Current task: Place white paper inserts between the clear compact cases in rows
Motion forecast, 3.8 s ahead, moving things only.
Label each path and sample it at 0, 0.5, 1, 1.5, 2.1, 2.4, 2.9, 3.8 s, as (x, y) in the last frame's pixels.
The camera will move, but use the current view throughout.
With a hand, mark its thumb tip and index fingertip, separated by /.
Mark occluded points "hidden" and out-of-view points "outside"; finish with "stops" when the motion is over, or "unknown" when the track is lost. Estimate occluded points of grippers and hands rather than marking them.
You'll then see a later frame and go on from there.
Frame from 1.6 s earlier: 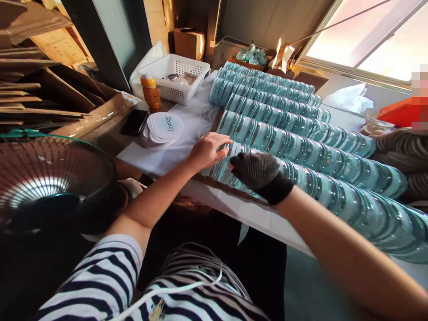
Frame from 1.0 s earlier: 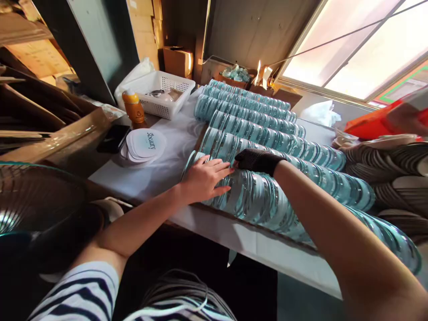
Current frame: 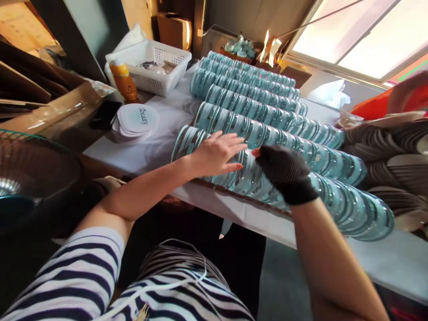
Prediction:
left hand: (238, 165)/(245, 148) (240, 171)/(246, 152) (247, 173)/(254, 155) (259, 186)/(269, 163) (256, 183)/(268, 162) (278, 188)/(287, 168) (277, 191)/(289, 171) (302, 203)/(313, 183)
right hand: (250, 155)/(251, 158) (248, 147)/(249, 148) (236, 202)/(234, 200) (264, 155)/(263, 156) (252, 208)/(249, 204) (296, 171)/(295, 172) unknown

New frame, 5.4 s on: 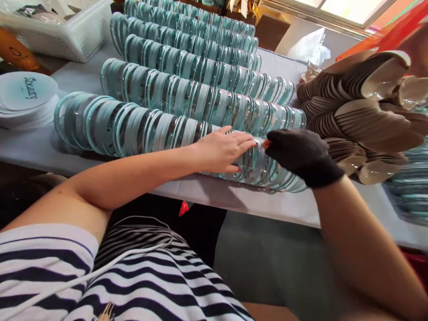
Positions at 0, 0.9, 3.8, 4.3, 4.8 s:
stack of white paper inserts: (23, 92) (23, 92) (23, 92) (33, 92) (5, 75)
left hand: (241, 169)/(256, 143) (261, 176)/(280, 151) (11, 96)/(14, 80) outside outside
right hand: (261, 147)/(265, 149) (272, 138)/(275, 139) unknown

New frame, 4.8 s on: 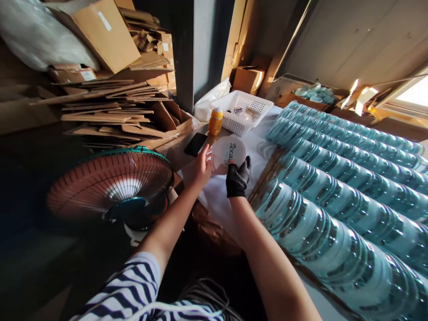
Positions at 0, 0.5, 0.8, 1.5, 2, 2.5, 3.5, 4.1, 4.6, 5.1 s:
stack of white paper inserts: (229, 152) (228, 171) (223, 208) (223, 202) (219, 193) (216, 193) (226, 197) (256, 224) (320, 317) outside
left hand: (210, 160)/(208, 145) (200, 145)/(197, 135) (204, 150)/(195, 134) (224, 190)/(231, 187) (211, 183)/(217, 176) (203, 179)/(210, 172) (217, 188)/(216, 181) unknown
right hand: (233, 161)/(238, 156) (239, 187)/(239, 176) (236, 215)/(228, 205) (231, 206)/(226, 198) (226, 197)/(224, 185) (226, 199)/(219, 192) (235, 200)/(233, 194) (272, 238)/(258, 225) outside/(323, 311) outside

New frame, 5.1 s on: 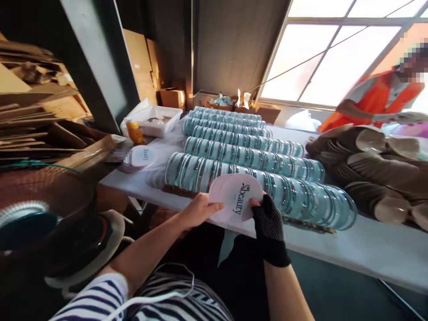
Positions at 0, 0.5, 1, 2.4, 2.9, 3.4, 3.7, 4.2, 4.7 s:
stack of white paper inserts: (236, 198) (239, 188) (339, 153) (355, 173) (319, 156) (317, 166) (318, 165) (319, 165) (323, 163)
white paper insert: hidden (248, 182) (413, 243) hidden hidden hidden hidden hidden hidden
white paper insert: hidden hidden hidden (360, 173) (396, 224) (326, 217) (325, 215) hidden hidden
left hand: (226, 204)/(224, 208) (235, 197)/(236, 196) (330, 164)/(328, 158) (350, 183)/(351, 179) (319, 165)/(318, 163) (316, 170)/(316, 163) (315, 171)/(316, 166) (317, 171)/(317, 169) (323, 173)/(323, 170)
right hand: (251, 196)/(251, 187) (255, 207)/(250, 201) outside unknown

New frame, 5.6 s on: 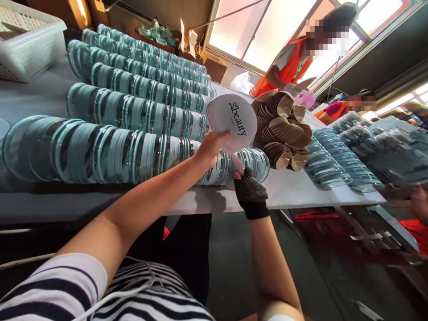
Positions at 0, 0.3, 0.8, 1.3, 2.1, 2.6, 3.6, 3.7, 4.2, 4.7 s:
stack of white paper inserts: (231, 122) (234, 122) (235, 125) (221, 124) (204, 108) (205, 112) (177, 103) (177, 106) stops
white paper insert: hidden hidden hidden (270, 125) (218, 159) hidden hidden hidden hidden hidden
left hand: (232, 132)/(232, 128) (235, 133)/(233, 129) (236, 134)/(235, 131) (224, 132)/(223, 130) (207, 120)/(205, 116) (208, 121)/(208, 119) (180, 113)/(180, 110) (179, 113)/(180, 111) (181, 114)/(181, 113) (182, 117)/(186, 116)
right hand: (238, 175)/(242, 174) (239, 172)/(238, 174) (250, 166)/(246, 161) (274, 155)/(279, 149) (222, 171)/(223, 172) (222, 167)/(220, 164) (207, 177)/(214, 173) (206, 173)/(211, 171) (198, 174)/(197, 175) (188, 175)/(186, 179)

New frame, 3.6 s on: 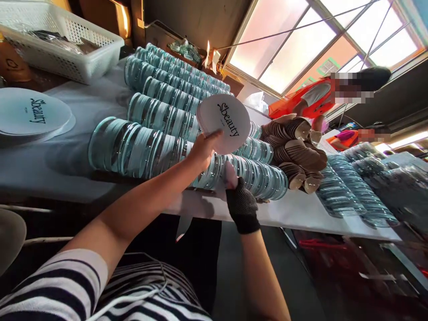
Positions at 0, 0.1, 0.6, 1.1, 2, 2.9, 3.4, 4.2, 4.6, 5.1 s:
stack of white paper inserts: (223, 123) (223, 125) (225, 125) (226, 125) (212, 127) (206, 119) (206, 121) (193, 103) (179, 103) (182, 105)
white paper insert: hidden hidden hidden hidden (231, 125) (207, 174) hidden hidden hidden hidden
white paper insert: hidden hidden hidden hidden hidden hidden hidden (259, 125) (189, 170) (193, 160)
left hand: (226, 132)/(223, 128) (226, 131)/(223, 129) (227, 132)/(225, 131) (229, 135)/(227, 134) (224, 139)/(223, 139) (207, 127)/(207, 122) (207, 128)/(207, 127) (193, 116)/(194, 114) (181, 113)/(182, 110) (182, 114)/(184, 111)
right hand: (233, 188)/(238, 185) (233, 185)/(235, 183) (224, 184)/(221, 185) (219, 184)/(215, 187) (243, 151)/(244, 144) (213, 177)/(213, 181) (208, 182)/(198, 180) (250, 151)/(262, 144) (195, 181)/(200, 171) (190, 172)/(191, 175)

